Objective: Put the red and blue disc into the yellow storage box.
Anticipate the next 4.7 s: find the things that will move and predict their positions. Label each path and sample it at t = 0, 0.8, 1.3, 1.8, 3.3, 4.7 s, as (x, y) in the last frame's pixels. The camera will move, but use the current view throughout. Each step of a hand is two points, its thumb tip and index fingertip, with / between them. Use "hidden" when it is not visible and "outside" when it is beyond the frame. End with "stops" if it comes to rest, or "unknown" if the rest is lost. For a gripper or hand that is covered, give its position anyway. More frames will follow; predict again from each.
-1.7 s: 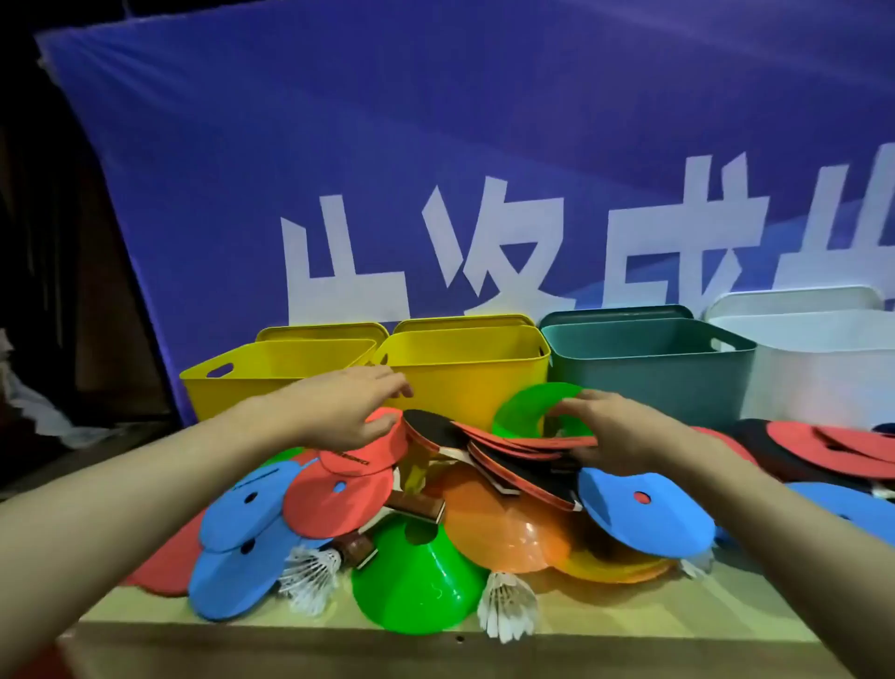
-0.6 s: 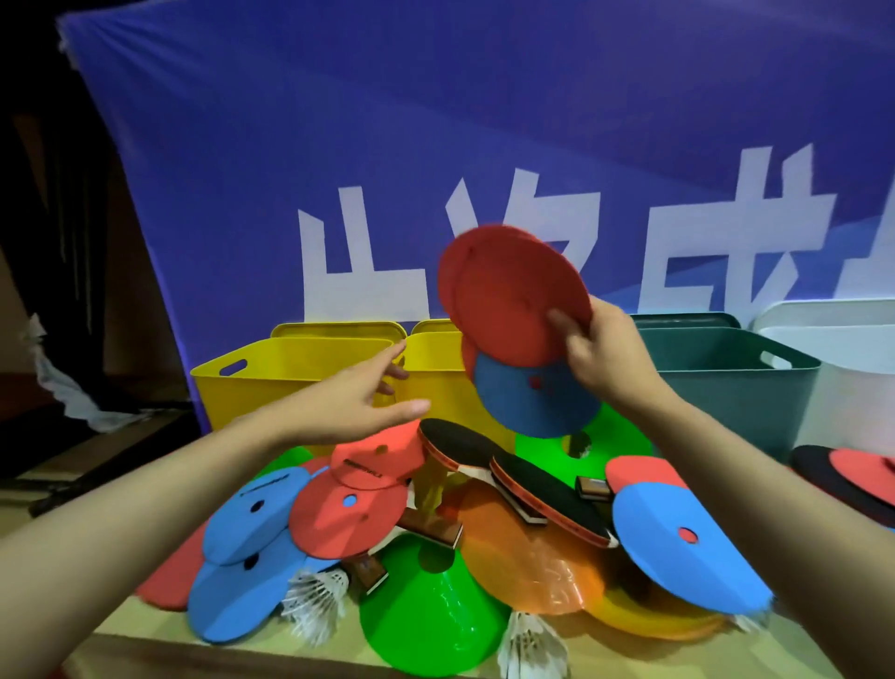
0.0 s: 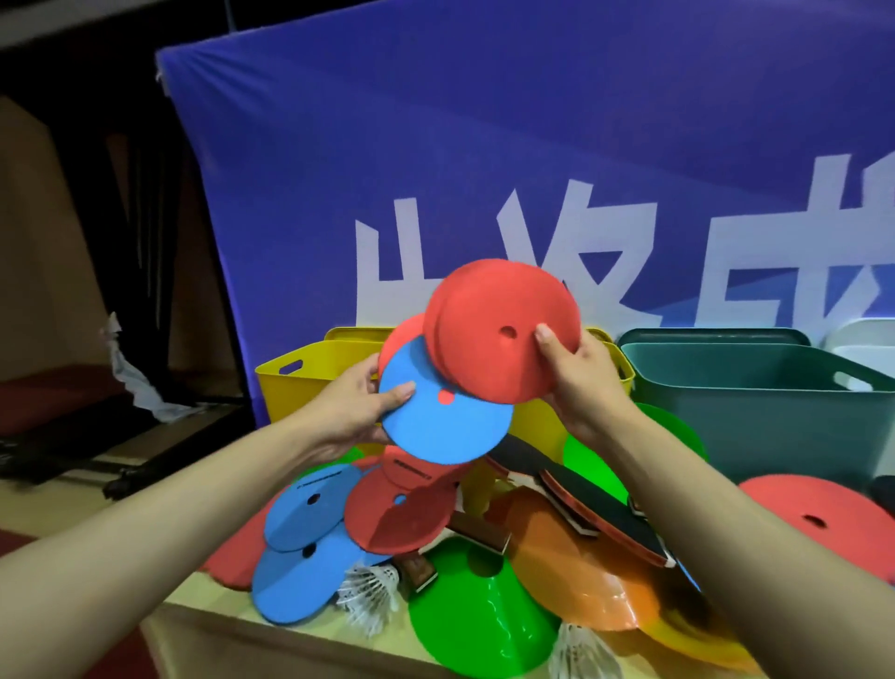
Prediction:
bunch of red and blue discs: (482, 357) (387, 419) (365, 327) hidden hidden hidden
pair of red discs: (403, 500) (403, 500) (403, 500) (399, 499) (405, 460) hidden
pair of blue discs: (310, 524) (310, 524) (310, 524) (315, 525) (320, 485) (392, 368)
blue disc: hidden hidden (341, 529) (341, 529) (341, 529) (366, 491)
left hand: (415, 385)/(418, 364) (350, 395)/(345, 389) (210, 458)/(215, 455) (330, 522)/(321, 477) (283, 508)/(306, 479) (368, 379)/(364, 316)
right hand: (538, 327)/(534, 315) (406, 411)/(412, 386) (374, 323)/(382, 322) (370, 457)/(374, 429) (425, 460)/(401, 431) (424, 512)/(413, 495)

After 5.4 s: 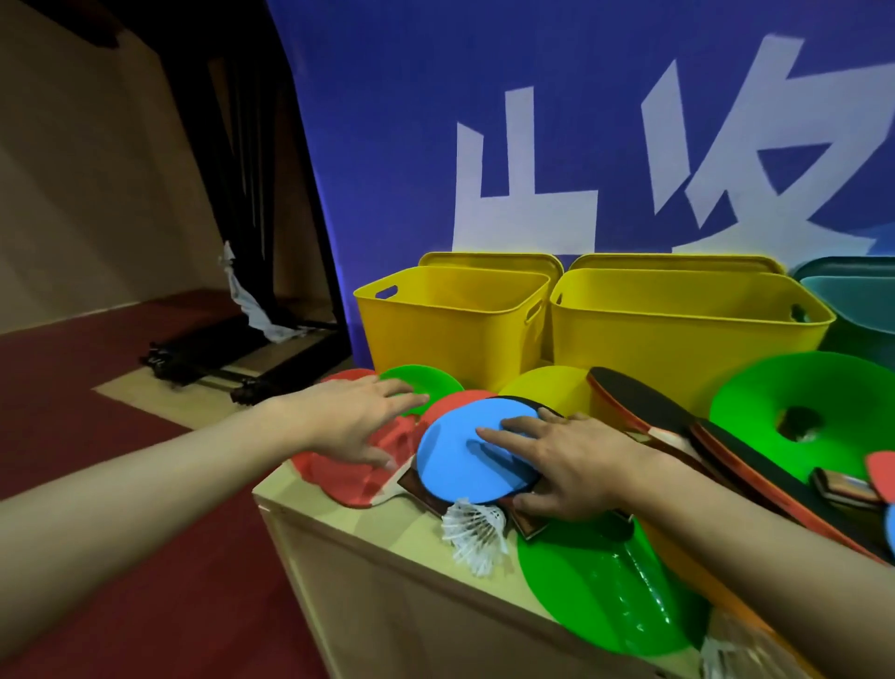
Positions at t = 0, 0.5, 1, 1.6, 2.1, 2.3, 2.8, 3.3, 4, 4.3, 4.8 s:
blue disc: (477, 449) (472, 459) (465, 444) (427, 284) hidden hidden hidden hidden hidden hidden hidden
stack of blue and red discs: (885, 497) (885, 497) (885, 497) (885, 497) (885, 497) (885, 497) (885, 497) (885, 497) outside outside outside
left hand: (398, 464)/(431, 391) (417, 487)/(462, 427) (408, 479)/(448, 417) (352, 442)/(371, 387) (389, 443)/(413, 401) (413, 441)/(437, 403) (594, 419)/(622, 385) (824, 440)/(845, 402) outside outside outside
right hand: (507, 500)/(476, 424) (513, 503)/(492, 443) (505, 449)/(494, 431) (485, 278)/(484, 273) (499, 310)/(485, 291) (534, 340)/(536, 337) outside outside outside outside outside

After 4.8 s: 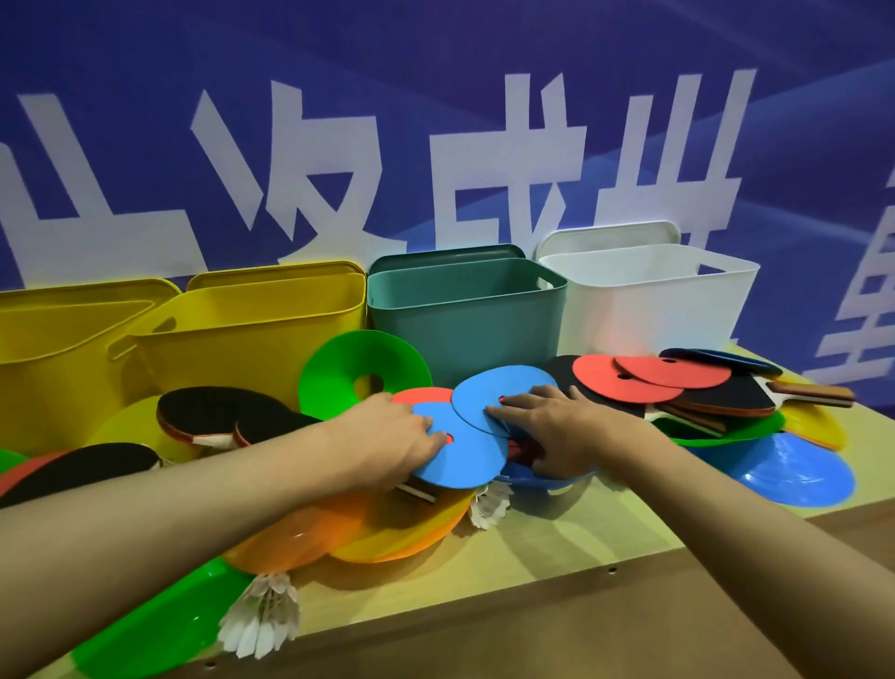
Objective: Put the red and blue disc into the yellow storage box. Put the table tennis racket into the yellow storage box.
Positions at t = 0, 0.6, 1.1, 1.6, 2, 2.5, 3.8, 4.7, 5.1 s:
stack of blue and red discs: (456, 440) (455, 408) (373, 390) (81, 397) outside (18, 350) hidden hidden hidden
bunch of red and blue discs: (657, 374) (657, 374) (657, 374) hidden hidden hidden (625, 374) (670, 365) (637, 318)
left hand: (413, 449)/(451, 422) (389, 399)/(407, 392) (299, 399)/(347, 357) outside/(24, 393) outside outside (605, 372)/(610, 345) (636, 370)/(638, 359) (597, 301)/(607, 296)
right hand: (523, 460)/(487, 406) (496, 429)/(477, 392) (443, 393)/(421, 364) (132, 386)/(128, 359) outside (133, 346)/(132, 338) (651, 395)/(654, 344) (739, 360)/(721, 362) (693, 324)/(696, 305)

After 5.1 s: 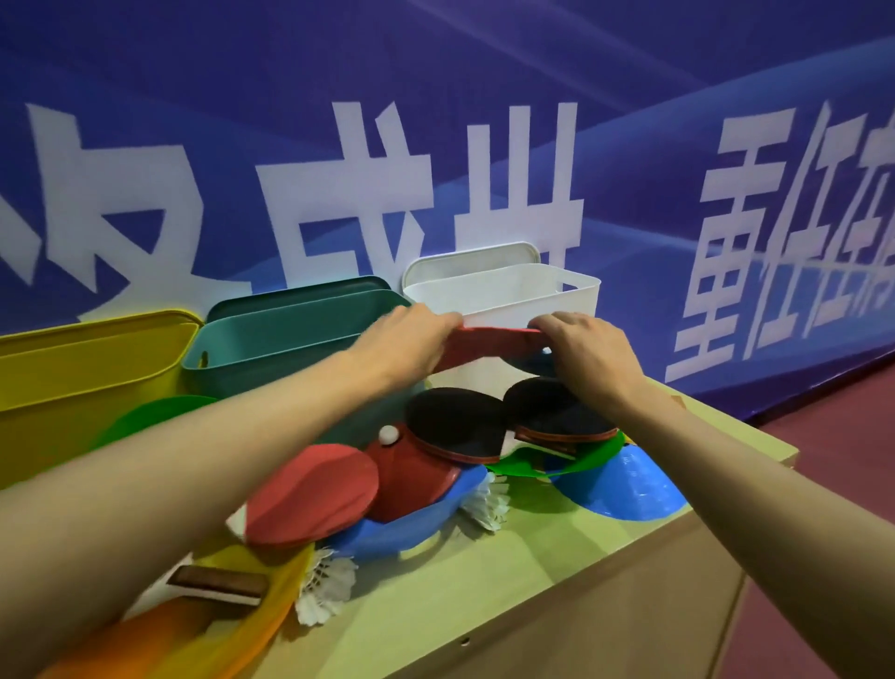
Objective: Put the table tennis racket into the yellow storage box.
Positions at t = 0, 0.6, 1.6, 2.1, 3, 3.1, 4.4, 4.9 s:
bunch of red and blue discs: (492, 346) (89, 403) outside stops
left hand: (438, 336)/(449, 329) outside outside outside outside outside outside outside
right hand: (532, 351)/(535, 330) (94, 376)/(109, 379) outside outside outside outside (36, 361)/(30, 370) outside

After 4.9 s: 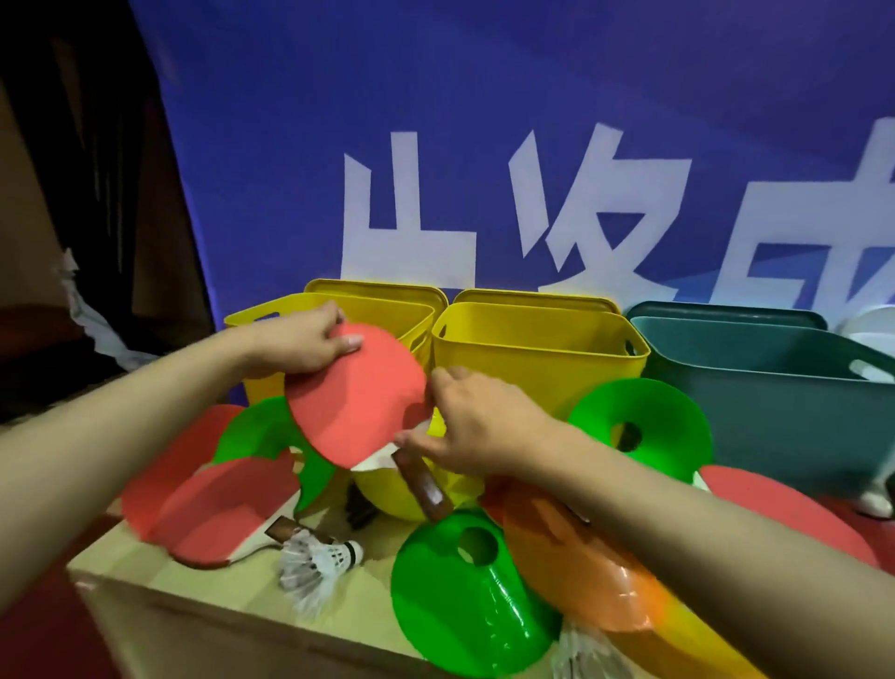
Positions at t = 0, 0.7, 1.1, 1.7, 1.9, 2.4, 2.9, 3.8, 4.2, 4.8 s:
red-faced table tennis racket: (359, 399) (483, 286) (508, 334) hidden hidden hidden hidden hidden hidden hidden
red-faced table tennis racket: (228, 511) (228, 511) (228, 511) (229, 521) (241, 547) (260, 452) (319, 363) hidden hidden hidden
left hand: (363, 337)/(346, 332) (365, 320)/(368, 346) (338, 405)/(324, 415) (267, 500)/(247, 480) (275, 492)/(245, 489) (282, 391)/(266, 386) (300, 286)/(295, 299) (443, 397)/(441, 388) (522, 460)/(550, 411) (581, 475)/(605, 460)
right hand: (397, 435)/(434, 395) (549, 313)/(550, 306) (553, 339)/(563, 343) (464, 357)/(459, 352) (440, 386)/(433, 382) (343, 499)/(361, 451) (402, 379)/(421, 359) (559, 325)/(567, 325) (615, 419)/(597, 397) (699, 504)/(674, 460)

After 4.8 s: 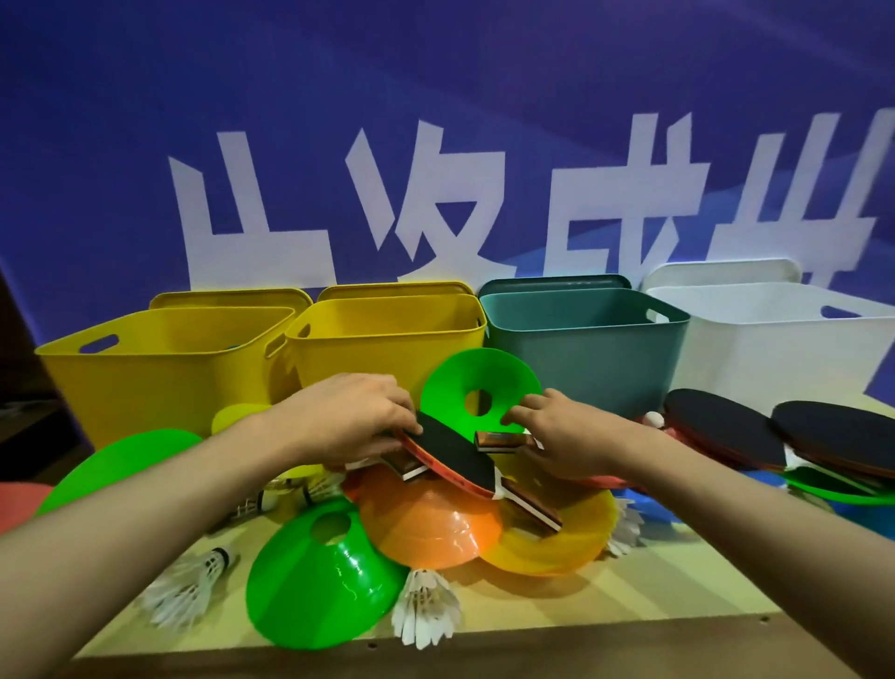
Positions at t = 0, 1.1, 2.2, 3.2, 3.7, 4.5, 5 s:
black-faced table tennis racket: (452, 455) (374, 305) hidden hidden hidden hidden hidden
black-faced table tennis racket: (368, 442) (368, 442) (362, 442) (397, 332) hidden hidden hidden
red-faced table tennis racket: (601, 469) (601, 469) (601, 469) (601, 469) (601, 469) (581, 451) (583, 452)
black-faced table tennis racket: (839, 438) (839, 438) (839, 438) (839, 438) (839, 438) (839, 438) (863, 440)
left hand: (412, 441)/(434, 425) (315, 337)/(323, 295) (326, 454)/(348, 430) (299, 386)/(320, 357) (417, 400)/(430, 387) (511, 456)/(494, 441) (519, 457)/(501, 446)
right hand: (517, 447)/(501, 414) (444, 319)/(425, 291) (358, 491)/(388, 438) (437, 311)/(438, 297) (551, 372)/(530, 367) (805, 447)/(781, 424) outside/(889, 416)

